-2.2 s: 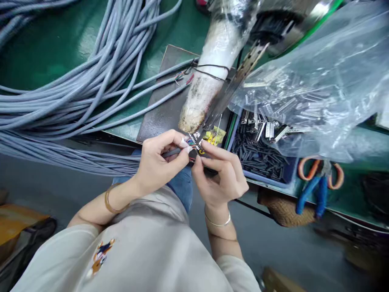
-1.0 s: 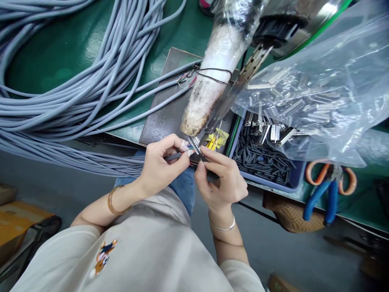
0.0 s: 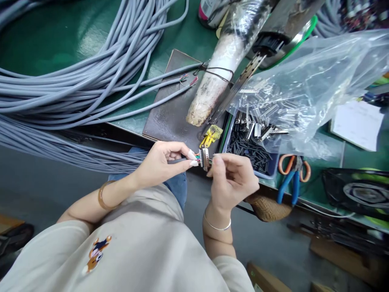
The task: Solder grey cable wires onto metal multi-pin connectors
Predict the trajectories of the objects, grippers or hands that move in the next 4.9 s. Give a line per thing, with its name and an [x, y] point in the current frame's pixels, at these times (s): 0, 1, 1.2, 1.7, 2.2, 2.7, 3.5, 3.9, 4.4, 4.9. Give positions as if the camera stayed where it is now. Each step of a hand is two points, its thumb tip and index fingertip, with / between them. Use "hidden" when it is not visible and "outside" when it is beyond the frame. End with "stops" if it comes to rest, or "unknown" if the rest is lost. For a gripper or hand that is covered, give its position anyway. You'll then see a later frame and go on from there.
grey multi-core cable: [177, 161] [178, 148] [180, 144] [180, 143] [179, 145] [181, 142] [179, 149] [177, 155] [192, 160] [178, 157]
metal multi-pin connector: [205, 159] [199, 140] [199, 136] [201, 137] [200, 136] [202, 134] [200, 143] [199, 148] [204, 158] [205, 154]
left hand: [200, 166]/[194, 165] [198, 148]/[186, 147] [197, 143]/[189, 145] [198, 143]/[189, 144] [196, 144]/[193, 147] [196, 141]/[194, 144] [191, 155]/[196, 152] [182, 158]/[189, 152] [187, 167]/[196, 170] [196, 159]/[198, 161]
right hand: [215, 158]/[214, 160] [201, 154]/[202, 158] [202, 148]/[204, 153] [200, 148]/[204, 153] [202, 146]/[204, 151] [201, 143]/[203, 147] [238, 165]/[231, 165] [191, 161]/[190, 166] [247, 148]/[249, 155] [238, 147]/[247, 148]

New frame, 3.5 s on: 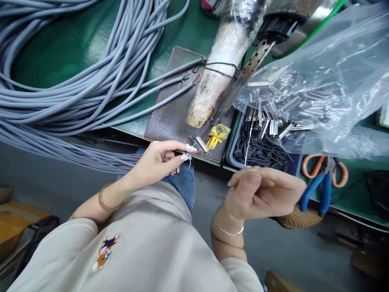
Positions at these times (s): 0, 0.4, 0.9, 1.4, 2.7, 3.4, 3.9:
grey multi-core cable: [180, 152] [178, 158] [193, 164] [179, 160] [179, 169] [178, 164] [175, 156]
metal multi-pin connector: [202, 145] [201, 150] [206, 161] [207, 158] [201, 155] [200, 153] [198, 145]
left hand: [192, 159]/[198, 154] [183, 161]/[190, 155] [187, 171]/[198, 174] [197, 163]/[200, 164] [192, 174]/[197, 171] [193, 167]/[189, 168] [196, 159]/[184, 155]
right hand: [244, 170]/[236, 170] [193, 165]/[192, 169] [259, 149]/[262, 156] [249, 147]/[260, 148] [200, 163]/[201, 168] [212, 159]/[208, 149] unknown

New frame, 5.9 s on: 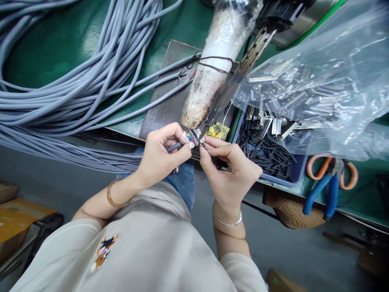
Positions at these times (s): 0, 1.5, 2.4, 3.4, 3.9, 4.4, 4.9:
grey multi-core cable: [174, 147] [173, 157] [168, 160] hidden hidden hidden hidden
metal multi-pin connector: [198, 137] [194, 145] [198, 156] hidden hidden hidden hidden
grey multi-core cable: [175, 89] [175, 89] [175, 89] [162, 92] [176, 181] [173, 160] [174, 159]
thin silver solder wire: hidden hidden [259, 161] [248, 133] [252, 160] hidden hidden
left hand: [199, 145]/[183, 147] [191, 152]/[192, 155] [183, 166]/[185, 165] [156, 102]/[155, 103] [183, 187]/[186, 190] [192, 165]/[185, 157] [191, 162]/[187, 163]
right hand: [200, 150]/[203, 156] [202, 154]/[203, 159] [265, 198]/[251, 199] [242, 167]/[240, 155] [220, 187]/[224, 162] [195, 159]/[191, 159] [197, 158]/[195, 164]

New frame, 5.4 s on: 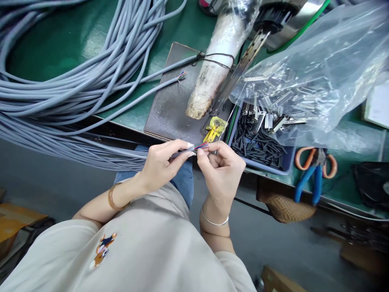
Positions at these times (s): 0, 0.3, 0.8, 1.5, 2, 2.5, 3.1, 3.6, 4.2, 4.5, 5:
left hand: [193, 153]/[191, 153] [193, 152]/[190, 151] [194, 149]/[189, 148] [197, 155]/[191, 153] [197, 154]/[189, 152] [195, 146]/[185, 147] [197, 148]/[185, 148] [196, 155]/[188, 149] [195, 158]/[189, 151] [197, 158]/[193, 153] [200, 159]/[189, 157]
right hand: [200, 150]/[199, 155] [197, 150]/[196, 153] [207, 150]/[201, 150] [199, 150]/[196, 153] [197, 151]/[196, 154] [210, 145]/[206, 147] [200, 149]/[200, 151] [198, 150]/[197, 151] [199, 150]/[198, 153] [198, 151]/[197, 157] [200, 153]/[200, 147]

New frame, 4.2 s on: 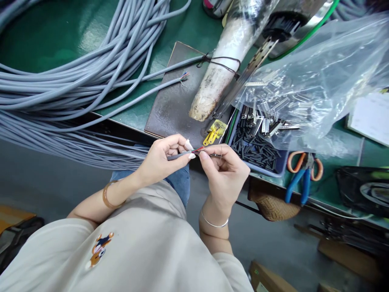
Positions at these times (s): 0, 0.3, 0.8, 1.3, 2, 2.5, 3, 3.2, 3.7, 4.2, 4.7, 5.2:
grey multi-core cable: [177, 156] [177, 156] [177, 156] [184, 189] [176, 151] [184, 151] [182, 149] [181, 146] [182, 142] stops
metal multi-pin connector: hidden hidden hidden hidden [271, 135] [230, 162] [218, 146] [212, 141] [209, 138] [210, 136] [208, 137] [207, 137]
thin silver solder wire: hidden hidden hidden [266, 150] [257, 142] [251, 135] hidden hidden hidden hidden hidden hidden
left hand: [197, 159]/[190, 152] [199, 159]/[194, 154] [202, 161]/[190, 159] [201, 196]/[204, 205] [193, 155]/[181, 150] [208, 157]/[193, 149] [210, 154]/[193, 149] [210, 150]/[192, 146] [206, 144]/[192, 142] [207, 140]/[194, 139] [207, 142]/[194, 141] [204, 141]/[193, 142]
right hand: [200, 152]/[199, 155] [199, 153]/[198, 159] [201, 155]/[201, 149] [242, 162]/[242, 164] [259, 129]/[261, 134] [235, 161]/[240, 172] [218, 153]/[220, 158] [213, 153]/[215, 153] [206, 147]/[210, 154] stops

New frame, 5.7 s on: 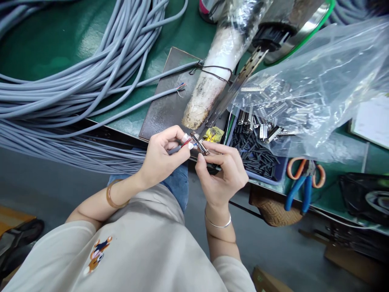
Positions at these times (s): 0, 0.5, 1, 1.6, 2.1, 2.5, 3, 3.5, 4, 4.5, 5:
left hand: [197, 149]/[184, 149] [195, 145]/[186, 149] [196, 145]/[187, 148] [194, 142]/[187, 147] [195, 147]/[183, 150] [194, 147]/[184, 149] [194, 146]/[187, 148] [194, 150]/[187, 152] stops
right hand: [198, 154]/[200, 161] [198, 151]/[201, 159] [198, 150]/[201, 157] [196, 147]/[200, 154] [244, 170]/[266, 162] [203, 155]/[205, 155] [202, 153]/[205, 155] [200, 154]/[203, 157] [200, 150]/[203, 154] [200, 151]/[201, 159] [200, 151]/[201, 158]

